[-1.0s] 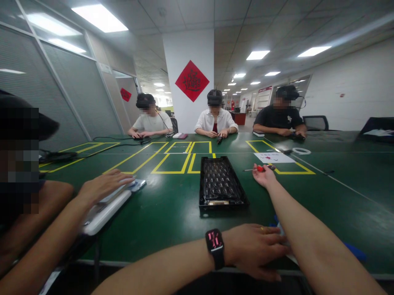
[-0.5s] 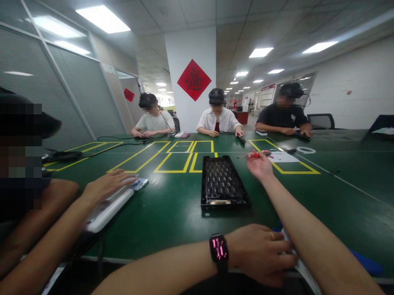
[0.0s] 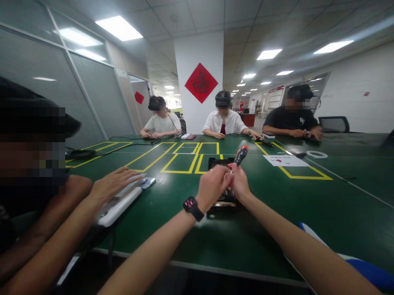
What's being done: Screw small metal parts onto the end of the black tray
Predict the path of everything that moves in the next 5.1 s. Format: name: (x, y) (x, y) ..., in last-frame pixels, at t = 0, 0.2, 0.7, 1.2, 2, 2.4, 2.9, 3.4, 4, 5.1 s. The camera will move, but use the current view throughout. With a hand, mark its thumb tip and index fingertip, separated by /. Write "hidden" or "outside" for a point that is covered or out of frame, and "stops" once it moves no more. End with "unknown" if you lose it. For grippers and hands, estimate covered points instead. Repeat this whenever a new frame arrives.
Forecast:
red and black screwdriver: (239, 159) (237, 160) (231, 163) (233, 162) (231, 161) (232, 161) (231, 163) (231, 164) (235, 163) (234, 162)
left hand: (234, 185)/(232, 182) (226, 188)/(223, 187) (222, 197)/(220, 192) (221, 195)/(222, 193) (222, 196)/(223, 195) (222, 198)/(222, 191) (221, 196)/(223, 194) (221, 193)/(222, 195) (220, 187)/(223, 190) (219, 184)/(219, 184)
right hand: (234, 165)/(229, 167) (233, 167)/(229, 168) (227, 174)/(224, 170) stops

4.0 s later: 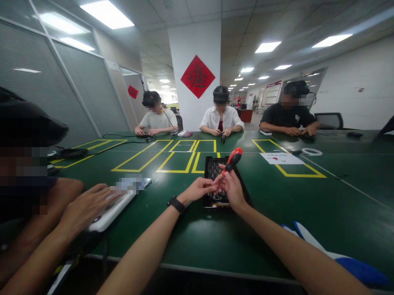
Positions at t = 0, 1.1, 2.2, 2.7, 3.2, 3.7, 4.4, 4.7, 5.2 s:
red and black screwdriver: (231, 164) (230, 163) (229, 162) (227, 163) stops
left hand: (217, 189)/(219, 191) (215, 186)/(215, 185) (220, 194)/(219, 191) (220, 197)/(217, 192) (220, 195)/(217, 192) (219, 193)/(219, 194) (220, 194)/(220, 193) stops

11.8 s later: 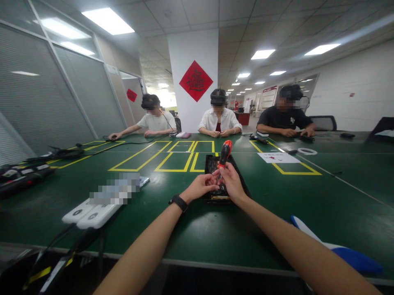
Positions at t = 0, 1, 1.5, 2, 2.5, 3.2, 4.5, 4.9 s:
red and black screwdriver: (224, 157) (225, 157) (225, 158) (230, 155) (243, 168) (239, 169) stops
left hand: (220, 188)/(216, 187) (218, 190)/(218, 189) (219, 189)/(214, 188) (212, 178)/(216, 179) (208, 175)/(209, 170) (203, 175)/(208, 173) stops
right hand: (222, 169)/(219, 164) (225, 168)/(222, 163) (225, 167)/(223, 162) (230, 164)/(228, 163) (243, 169)/(247, 171) (219, 180)/(218, 180) (223, 192)/(223, 190) (224, 193)/(222, 193)

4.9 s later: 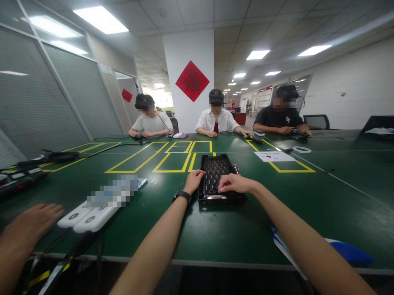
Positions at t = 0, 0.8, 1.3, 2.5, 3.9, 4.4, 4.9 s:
red and black screwdriver: (236, 169) (236, 169) (236, 169) (238, 171) (234, 156) (235, 155) (230, 155)
left hand: (202, 174)/(206, 173) (202, 174)/(206, 174) (202, 174)/(206, 174) (220, 178)/(219, 177) (227, 186)/(224, 185) stops
right hand: (222, 192)/(220, 192) (223, 191)/(219, 189) (224, 194)/(218, 191) (238, 176)/(244, 177) (229, 166)/(226, 163) (230, 166)/(227, 162) (229, 162)/(225, 159)

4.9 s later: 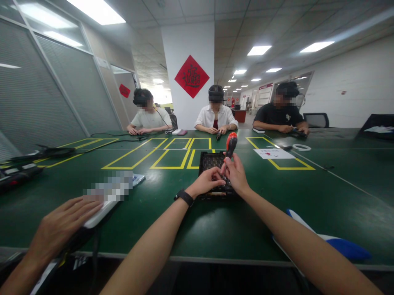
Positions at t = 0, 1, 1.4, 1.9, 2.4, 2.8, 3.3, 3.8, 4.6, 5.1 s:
left hand: (228, 181)/(226, 181) (228, 183)/(226, 181) (229, 183)/(229, 181) (228, 182)/(230, 178) (227, 182)/(229, 180) (195, 193)/(201, 186) (95, 220)/(104, 202) (93, 219)/(103, 202) (226, 181)/(229, 181) (226, 182)/(227, 182)

